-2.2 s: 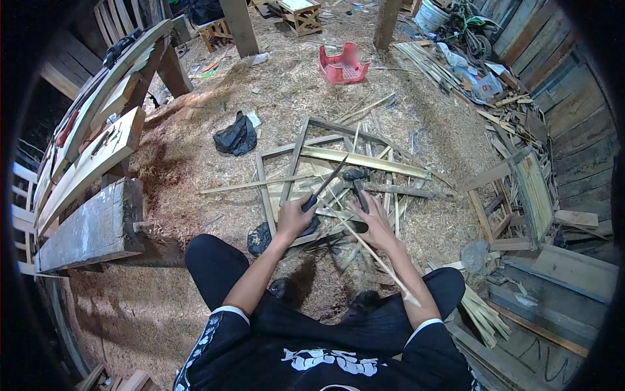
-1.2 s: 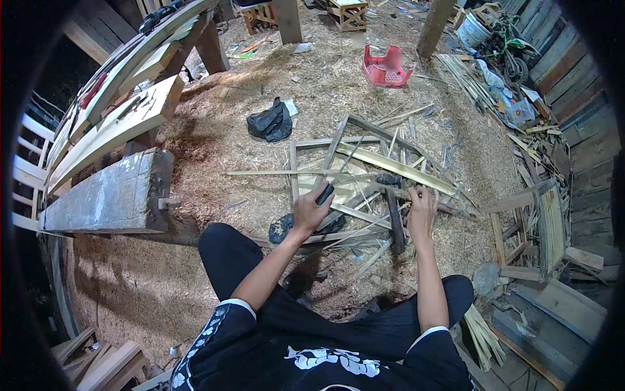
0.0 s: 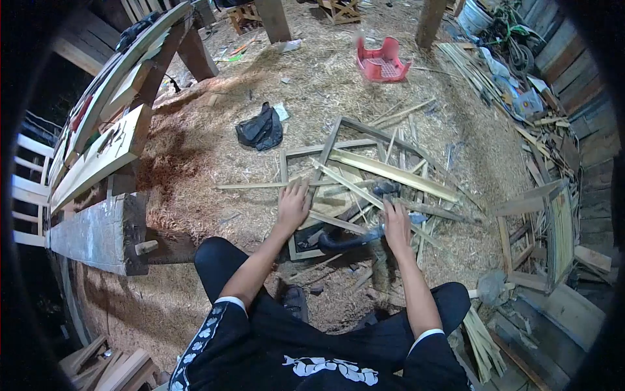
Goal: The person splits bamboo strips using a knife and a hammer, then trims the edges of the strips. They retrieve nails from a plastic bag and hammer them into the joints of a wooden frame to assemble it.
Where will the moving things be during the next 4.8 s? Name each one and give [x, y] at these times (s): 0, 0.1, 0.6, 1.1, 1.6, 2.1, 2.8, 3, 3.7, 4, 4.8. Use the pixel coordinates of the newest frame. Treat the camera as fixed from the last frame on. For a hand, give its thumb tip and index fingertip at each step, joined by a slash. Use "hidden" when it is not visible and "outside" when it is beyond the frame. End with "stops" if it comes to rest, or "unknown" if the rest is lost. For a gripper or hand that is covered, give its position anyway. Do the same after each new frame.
thin bamboo strip: [371, 199] [374, 202] [400, 202] [452, 241] [480, 245] [492, 274] [483, 324] [483, 340] [476, 331] hidden hidden
thin bamboo strip: [283, 185] [283, 184] [298, 202] [368, 210] [426, 208] [443, 224] [461, 288] [481, 337] [473, 335] hidden hidden
left hand: [310, 198]/[308, 179] [303, 197]/[301, 177] [322, 203]/[335, 189] [381, 223]/[404, 207] [439, 230]/[466, 221] [457, 245]/[473, 238] [458, 289]/[468, 289] [466, 296]/[482, 293] [434, 263]/[447, 256] [408, 224]/[418, 205] [401, 211]/[409, 194]
right hand: [387, 211]/[387, 200] [383, 213]/[383, 201] [414, 216]/[412, 205] [449, 242]/[458, 222] [474, 242]/[484, 226] [476, 260]/[482, 253] [470, 312]/[480, 298] [482, 329]/[484, 321] [443, 307]/[453, 296] [434, 263]/[442, 251] [426, 244]/[432, 238]

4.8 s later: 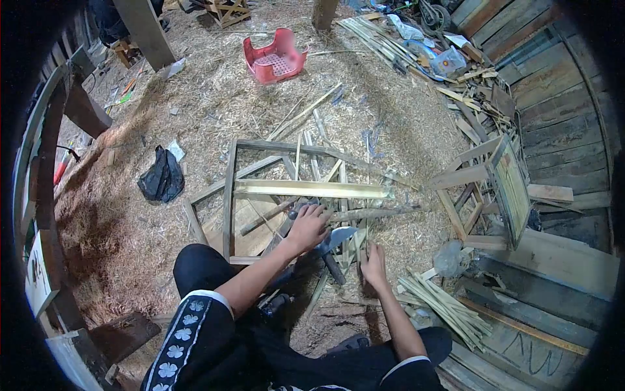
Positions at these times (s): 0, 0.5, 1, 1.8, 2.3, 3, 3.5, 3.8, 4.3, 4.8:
hammer: [327, 259] [327, 259] [327, 259] [327, 259] [327, 259] [327, 259] [327, 259] [327, 259] [349, 243] [359, 229]
rectangular wooden frame: [290, 200] [290, 200] [290, 200] [290, 200] [290, 200] [290, 200] [290, 200] [290, 200] [316, 200] [375, 215]
wide split bamboo piece: [312, 190] [320, 193] [376, 241] [411, 264] [420, 263] [399, 248] [403, 273] stops
left hand: [326, 230]/[330, 210] [319, 215]/[321, 191] [340, 232]/[357, 211] [403, 251]/[411, 224] [408, 270]/[415, 244] [319, 241]/[344, 223] [309, 237]/[327, 211] [310, 240]/[330, 217] [352, 257]/[357, 231] [361, 244]/[369, 230]
right hand: [364, 252]/[370, 243] [336, 200]/[337, 181] [393, 270]/[403, 252] [407, 291]/[424, 281] [403, 288]/[421, 282] [371, 259]/[385, 245] [344, 248]/[351, 241] [339, 250]/[347, 247] [382, 239]/[392, 229] [441, 244]/[456, 241]

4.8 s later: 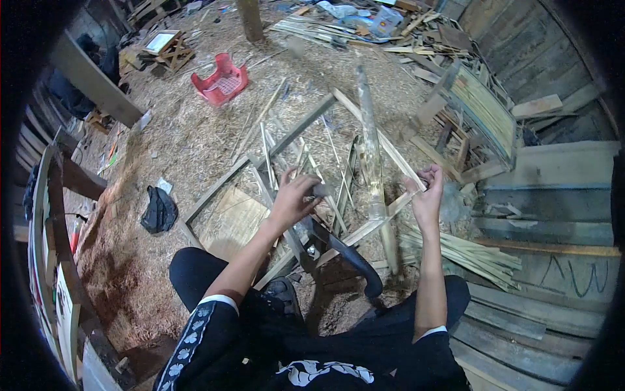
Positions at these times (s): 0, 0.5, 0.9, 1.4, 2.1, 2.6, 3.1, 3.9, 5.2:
hammer: [317, 191] [346, 197] stops
machete with curved black handle: [337, 244] [337, 244] [337, 244] [337, 244] [337, 244] [358, 212] [351, 203] [376, 215] [393, 209]
rectangular wooden frame: [337, 176] [337, 159] [327, 163] [340, 174] [333, 174] [347, 163] [353, 148] [328, 85] [390, 152]
left hand: [321, 202]/[323, 186] [351, 185]/[346, 145] [344, 151]/[328, 112] [376, 164]/[379, 134] [257, 142]/[226, 116] [281, 149]/[261, 118] [282, 154]/[276, 126] [269, 114]/[258, 89] [382, 171]/[382, 154]
right hand: [406, 177]/[422, 169] [419, 161]/[440, 158] [419, 158]/[445, 145] [463, 189]/[496, 177] [425, 178]/[437, 162] [341, 249]/[359, 223] [345, 251]/[360, 220] [366, 268]/[377, 244] [366, 219]/[385, 195]

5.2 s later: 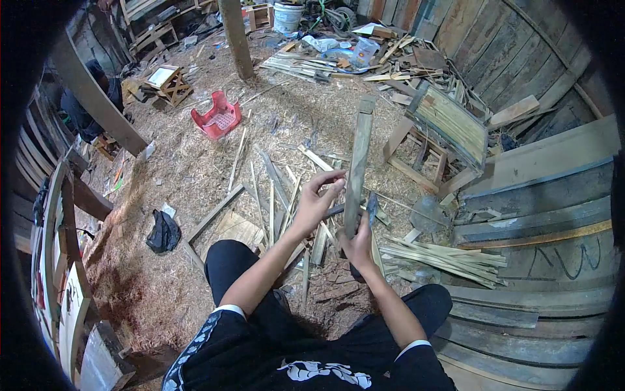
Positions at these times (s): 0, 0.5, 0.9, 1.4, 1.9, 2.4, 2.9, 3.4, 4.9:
hammer: [335, 210] [335, 210] [335, 210] [335, 210] [335, 210] [335, 210] [326, 228] [386, 206] [411, 204]
rectangular wooden frame: [357, 171] [338, 158] [275, 173] [268, 189] [290, 189] [257, 184] [230, 182] [269, 178] [287, 177]
left hand: [343, 184]/[343, 172] [322, 170]/[304, 132] [318, 167]/[314, 134] [324, 180]/[330, 158] [352, 184]/[362, 164] [288, 169]/[295, 146] [269, 165]/[269, 143] [335, 170]/[342, 149] [343, 176]/[345, 153]
right hand: [339, 227]/[355, 207] [341, 229]/[350, 219] [320, 232]/[326, 224] [329, 225]/[340, 209] [350, 258]/[366, 243] [336, 223]/[341, 206] [334, 237]/[337, 229] [384, 227]/[384, 237] [406, 224]/[406, 230]

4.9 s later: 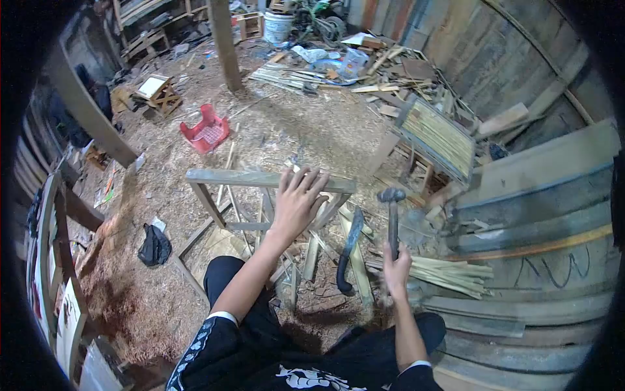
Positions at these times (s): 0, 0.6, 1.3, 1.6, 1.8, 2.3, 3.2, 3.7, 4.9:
hammer: [394, 223] [368, 219] hidden hidden hidden hidden hidden hidden hidden
left hand: [325, 199]/[328, 176] [306, 209]/[301, 182] unknown
right hand: [389, 243]/[389, 248] [361, 239]/[364, 241] unknown

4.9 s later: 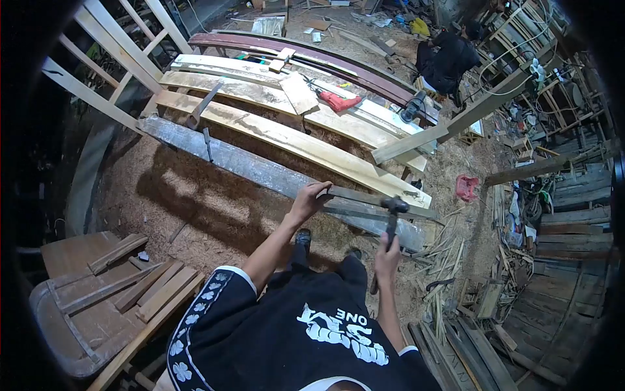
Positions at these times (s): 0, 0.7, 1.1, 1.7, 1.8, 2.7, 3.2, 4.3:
hammer: [392, 227] [357, 202] [351, 207] [402, 213] [412, 215] [399, 172] [385, 199] [395, 195]
rectangular wooden frame: [376, 208] [372, 201] [373, 202] [390, 202] [395, 202] [343, 142] [318, 163] [356, 167]
left hand: [330, 197]/[330, 182] [329, 195]/[330, 182] [330, 198]/[330, 185] [354, 200]/[359, 176] [367, 204]/[373, 180] [343, 176]/[335, 167] [316, 211]/[315, 204] [403, 204]/[405, 199]
right hand: [384, 233]/[386, 237] [348, 214]/[353, 216] [347, 219]/[355, 218] [395, 223]/[399, 228] [404, 223]/[407, 228] [397, 178]/[400, 185] [380, 200]/[387, 202] [421, 204]/[424, 203]

